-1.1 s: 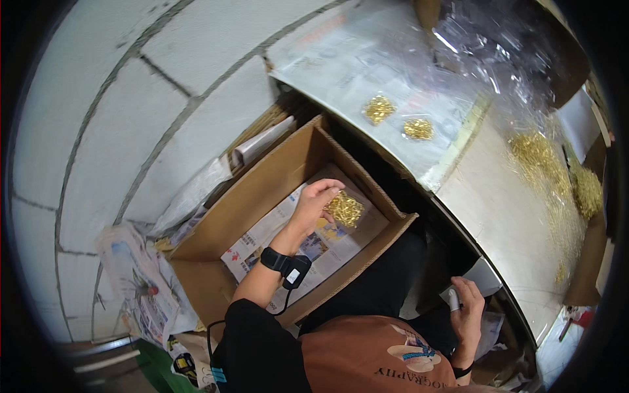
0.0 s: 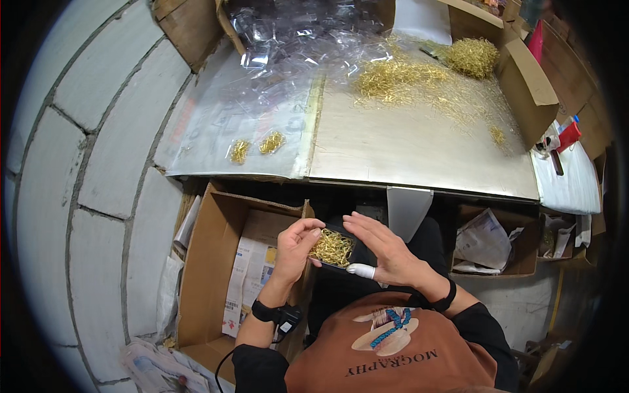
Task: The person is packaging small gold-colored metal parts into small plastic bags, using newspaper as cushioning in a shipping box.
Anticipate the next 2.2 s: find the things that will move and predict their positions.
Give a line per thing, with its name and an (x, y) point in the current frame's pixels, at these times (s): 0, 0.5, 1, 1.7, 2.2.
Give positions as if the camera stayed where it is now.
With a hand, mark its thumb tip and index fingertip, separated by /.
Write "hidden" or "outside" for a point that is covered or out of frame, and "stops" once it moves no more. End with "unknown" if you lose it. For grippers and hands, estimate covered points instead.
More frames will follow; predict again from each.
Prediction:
small clear packet of gold metal parts: (332, 248) (267, 235) hidden hidden hidden
left hand: (318, 230)/(324, 224) (250, 225)/(255, 221) (292, 226)/(293, 225) (217, 183)/(218, 182) (230, 160)/(233, 160)
right hand: (354, 267)/(348, 225) (392, 230)/(390, 197) (395, 219)/(387, 191) (382, 200)/(369, 185) (398, 231)/(389, 219)

